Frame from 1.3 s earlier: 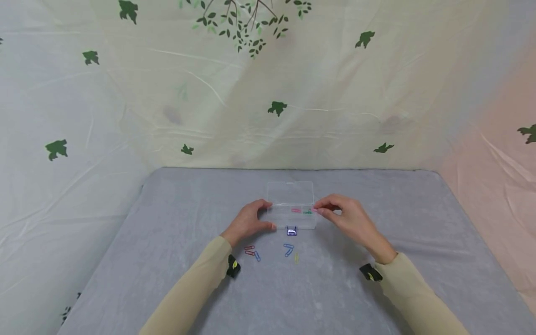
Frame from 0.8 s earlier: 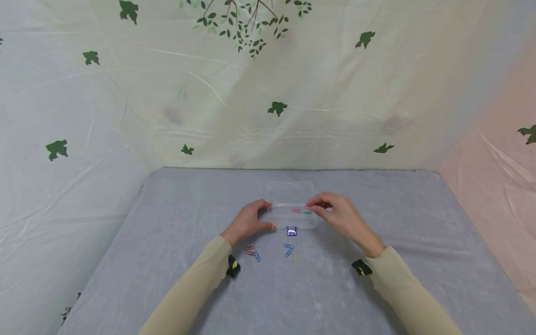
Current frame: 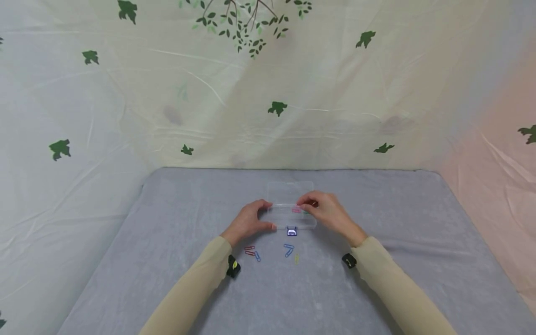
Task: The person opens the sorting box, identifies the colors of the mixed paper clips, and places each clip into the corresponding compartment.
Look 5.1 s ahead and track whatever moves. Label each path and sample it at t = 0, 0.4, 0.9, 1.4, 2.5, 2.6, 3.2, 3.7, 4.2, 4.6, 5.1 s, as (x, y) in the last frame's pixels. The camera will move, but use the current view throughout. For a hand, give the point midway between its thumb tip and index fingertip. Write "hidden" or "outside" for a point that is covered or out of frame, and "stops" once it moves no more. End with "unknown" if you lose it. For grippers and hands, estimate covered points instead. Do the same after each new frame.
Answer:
right hand: (301, 206) (299, 208) (299, 209) (303, 209) (305, 232) (304, 235) (298, 249) (295, 258) (295, 260) (298, 262) (300, 263)

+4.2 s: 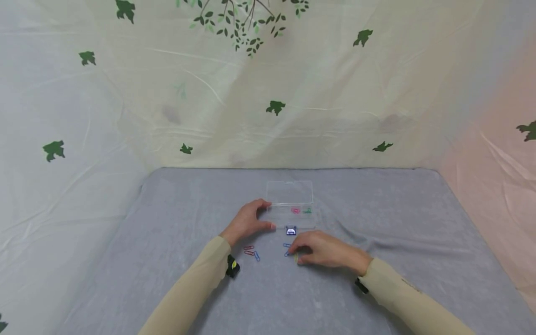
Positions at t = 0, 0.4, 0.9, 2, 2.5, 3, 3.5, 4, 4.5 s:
yellow paper clip: (296, 258) (296, 258) (296, 259) (304, 233) (305, 218) (305, 211) (303, 213) (301, 215) (302, 224)
right hand: (294, 259) (297, 261) (299, 262) (307, 234) (308, 219) (309, 212) (306, 213) (303, 216) (310, 213)

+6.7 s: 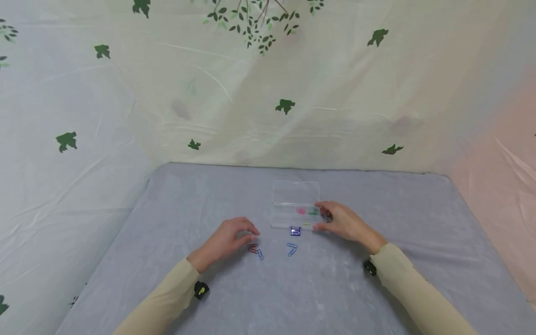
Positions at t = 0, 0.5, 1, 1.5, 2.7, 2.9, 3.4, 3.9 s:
red paper clip: (253, 246) (254, 244) (255, 245) (254, 239) (274, 214) (280, 212) (289, 205) (290, 207)
left hand: (257, 237) (254, 243) (254, 246) (254, 239) (274, 216) (279, 213) (288, 205) (290, 206)

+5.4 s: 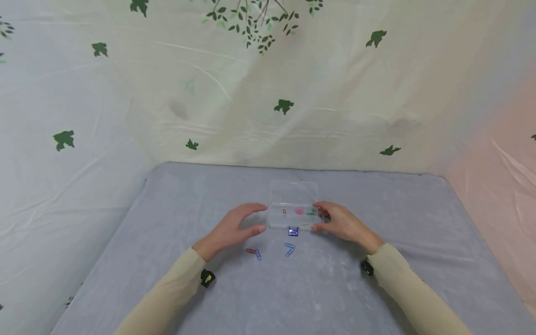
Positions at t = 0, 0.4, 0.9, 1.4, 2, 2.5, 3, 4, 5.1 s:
red paper clip: (250, 251) (250, 251) (250, 251) (250, 251) (253, 252) (252, 252) (255, 245) (266, 222) (288, 208)
left hand: (267, 217) (263, 226) (259, 239) (257, 248) (254, 254) (252, 252) (255, 243) (265, 222) (287, 206)

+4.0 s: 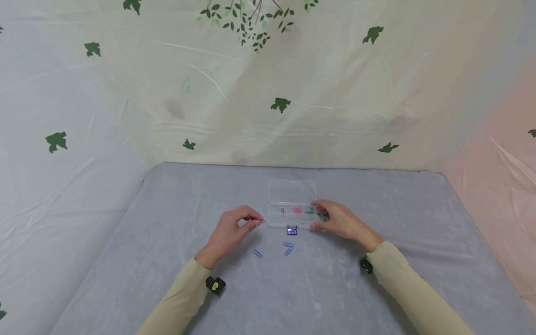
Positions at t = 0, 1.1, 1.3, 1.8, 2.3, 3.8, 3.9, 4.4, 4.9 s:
red paper clip: (264, 221) (286, 207) (289, 208) (291, 206) (290, 208) (286, 212) stops
left hand: (263, 222) (285, 206) (288, 206) (290, 206) (290, 209) (273, 224) (272, 228) (269, 244) (263, 254)

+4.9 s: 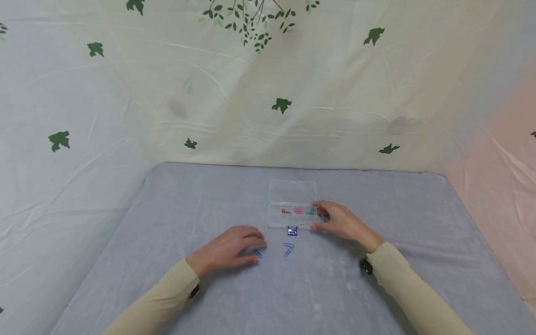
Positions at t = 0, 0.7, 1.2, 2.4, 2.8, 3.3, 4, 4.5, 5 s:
blue paper clip: (258, 253) hidden hidden hidden (263, 242) (270, 230) (278, 219) stops
left hand: (263, 253) (258, 259) (259, 257) (258, 253) (263, 243) (267, 232) (276, 220) stops

